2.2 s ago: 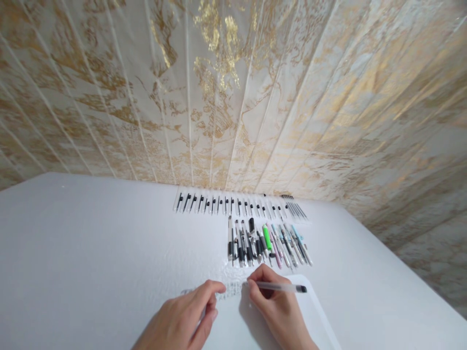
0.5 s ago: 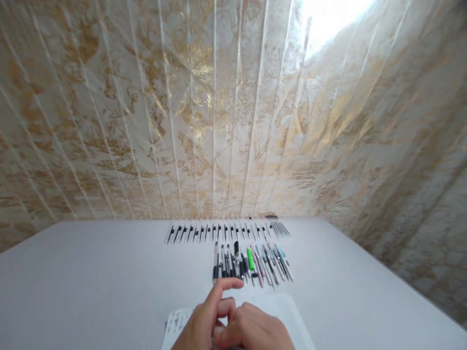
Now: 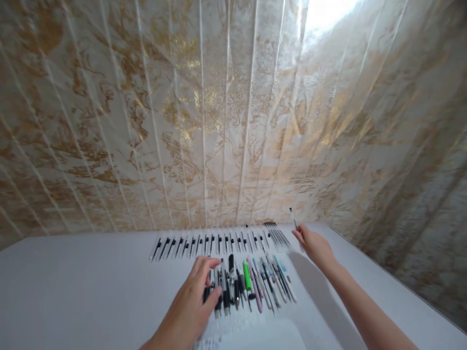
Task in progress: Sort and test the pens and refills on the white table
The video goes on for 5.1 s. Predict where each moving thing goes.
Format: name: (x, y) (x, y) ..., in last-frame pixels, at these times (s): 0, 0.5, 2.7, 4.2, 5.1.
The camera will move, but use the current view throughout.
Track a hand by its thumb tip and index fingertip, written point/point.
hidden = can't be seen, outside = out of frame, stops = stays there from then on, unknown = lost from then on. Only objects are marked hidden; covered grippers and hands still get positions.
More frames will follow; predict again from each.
clear gel pen with black end: (296, 223) (288, 238) (285, 243) stops
clear gel pen with black grip: (208, 279) (208, 279) (190, 263) (244, 262) (243, 267)
thin black ink refill: (207, 294) (207, 294) (207, 294) (193, 280) (190, 279)
left hand: (217, 287)/(222, 268) (203, 275)/(208, 267) (198, 263)/(196, 261) (179, 284)/(172, 295) (176, 282)/(167, 293)
right hand: (292, 234)/(294, 239) (287, 236)/(290, 237) (212, 288)/(207, 272) (241, 262)/(228, 260) (239, 266)/(228, 269)

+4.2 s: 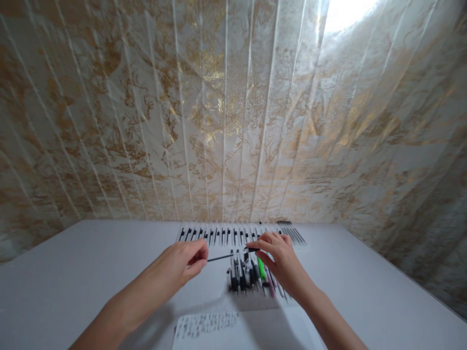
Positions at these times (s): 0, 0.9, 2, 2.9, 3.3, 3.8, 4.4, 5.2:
clear gel pen with black grip: (259, 250) (258, 254) (261, 247) (250, 254) (250, 253) (250, 259) (241, 249) (243, 244)
left hand: (206, 260)/(201, 268) (204, 258)/(198, 266) (217, 269)/(222, 271) (226, 241)/(227, 242) (223, 239)/(222, 241) (232, 247)/(231, 248) (223, 240)/(223, 238) (222, 239)/(221, 241)
right hand: (257, 250)/(245, 247) (256, 252)/(245, 254) (257, 248)/(253, 243) (253, 258)/(247, 256) (253, 258)/(248, 255) (251, 260)/(249, 263) (255, 247)/(253, 257) (264, 234)/(261, 243)

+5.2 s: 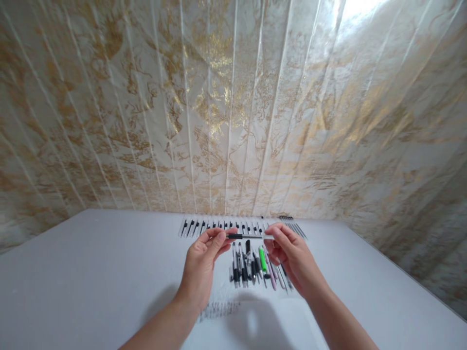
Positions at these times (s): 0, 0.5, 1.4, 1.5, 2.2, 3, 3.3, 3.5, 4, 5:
clear gel pen with black grip: (248, 236) (278, 282) (266, 300) (266, 300) (287, 290) (287, 292) (286, 290) (280, 292) (285, 290) (306, 231)
clear pen cap with black clip: hidden hidden (229, 274) (229, 274) (229, 274) (229, 281) (234, 290) (244, 293) hidden hidden
left hand: (227, 231)/(225, 233) (242, 280)/(238, 245) (219, 287)/(224, 267) (219, 287)/(223, 267) (216, 284)/(225, 266) (229, 279)/(229, 272) (239, 290)/(239, 280) (242, 292)/(243, 281) (255, 309)/(243, 291) (233, 255)/(238, 250)
right hand: (269, 227)/(266, 236) (261, 274)/(252, 280) (244, 301)/(249, 313) (244, 302)/(249, 313) (265, 279)/(268, 293) (263, 284)/(258, 281) (265, 283)/(263, 286) (259, 289)/(258, 293) (265, 295)/(259, 299) (303, 232)/(305, 229)

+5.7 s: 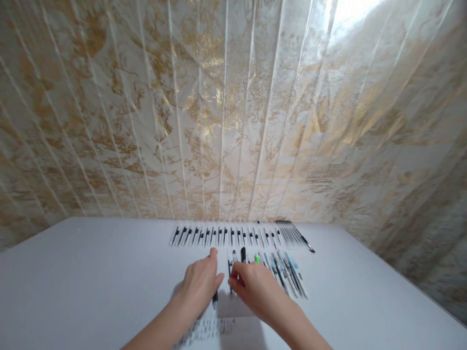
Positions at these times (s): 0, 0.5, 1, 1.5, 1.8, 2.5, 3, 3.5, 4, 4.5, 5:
clear gel pen with black grip: (215, 282) (230, 255) (242, 256) (243, 256) (243, 256) (241, 256) (243, 254) (255, 241) (254, 244) (253, 245) (252, 241)
thin black ink refill: (230, 274) (230, 274) (228, 284) (225, 288) (224, 289) (217, 274) (217, 274) (205, 298) (192, 217) (190, 215) (227, 215)
left hand: (215, 273)/(215, 257) (228, 255)/(230, 247) (230, 270)/(233, 271) (230, 269)/(231, 272) (228, 270)/(234, 270) (192, 275)/(201, 271) (194, 269)/(208, 264) (186, 292)/(195, 298) (207, 222)/(206, 223) (208, 223)/(206, 222) (233, 252)/(233, 230)
right hand: (235, 278)/(234, 284) (230, 267)/(241, 275) (239, 260)/(247, 267) (240, 256)/(249, 266) (241, 257)/(247, 266) (245, 269)/(247, 277) (245, 264)/(250, 272) (250, 242)/(254, 250) (247, 242)/(242, 237) (248, 243)/(242, 238) (256, 241)/(253, 231)

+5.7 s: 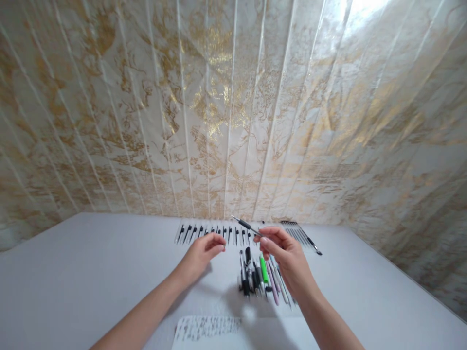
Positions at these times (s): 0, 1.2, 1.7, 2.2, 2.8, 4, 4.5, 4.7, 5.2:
clear gel pen with black grip: (254, 230) (242, 239) (244, 237) (266, 247) (278, 325) (286, 312) (259, 301) (252, 283) (292, 235)
clear pen cap with black clip: hidden hidden hidden hidden (234, 280) (232, 293) (232, 297) hidden hidden
left hand: (224, 247)/(226, 247) (224, 237)/(224, 234) (225, 237)/(224, 235) (242, 259)/(242, 255) (231, 291)/(235, 279) (229, 292)/(235, 291) (229, 289)/(237, 301) (229, 291)/(235, 307) (238, 308)/(243, 297)
right hand: (260, 238)/(261, 233) (260, 237)/(264, 252) (263, 235)/(263, 245) (258, 237)/(255, 247) (248, 327)/(255, 333) (259, 301)/(262, 310) (240, 300)/(241, 304) (233, 292)/(234, 298) (282, 242)/(276, 245)

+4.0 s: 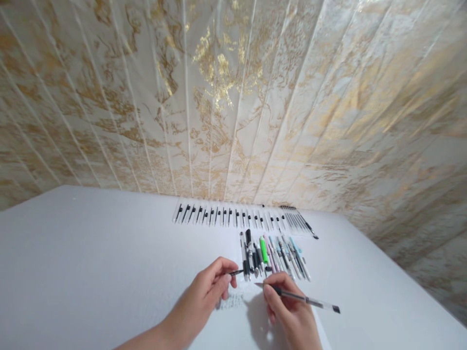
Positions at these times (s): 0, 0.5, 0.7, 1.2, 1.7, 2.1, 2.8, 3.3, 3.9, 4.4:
clear gel pen with black grip: (301, 298) (273, 287) (264, 268) (318, 222) (308, 216) (320, 224) stops
clear gel pen with black grip: (244, 256) (244, 256) (244, 256) (244, 256) (244, 256) (244, 256) (233, 250) (262, 236) (288, 230) (284, 227)
thin black ink refill: hidden hidden hidden hidden (251, 261) (251, 261) (251, 261) (251, 261) (228, 249) (244, 249)
left hand: (233, 273)/(238, 271) (234, 270)/(240, 281) (234, 273)/(239, 287) (244, 289)/(247, 277) (231, 280)/(239, 272) (239, 267)/(244, 248) (230, 260)/(227, 260) (243, 252)/(241, 247) (211, 257)/(213, 264) (221, 257)/(216, 263)
right hand: (264, 282)/(265, 290) (246, 282)/(245, 284) (239, 273)/(237, 279) (292, 227)/(283, 229) (308, 218)/(307, 223) (311, 216)/(311, 211) (267, 238)/(261, 239) (268, 236)/(262, 239) (292, 231)/(284, 230) (285, 230)/(280, 230)

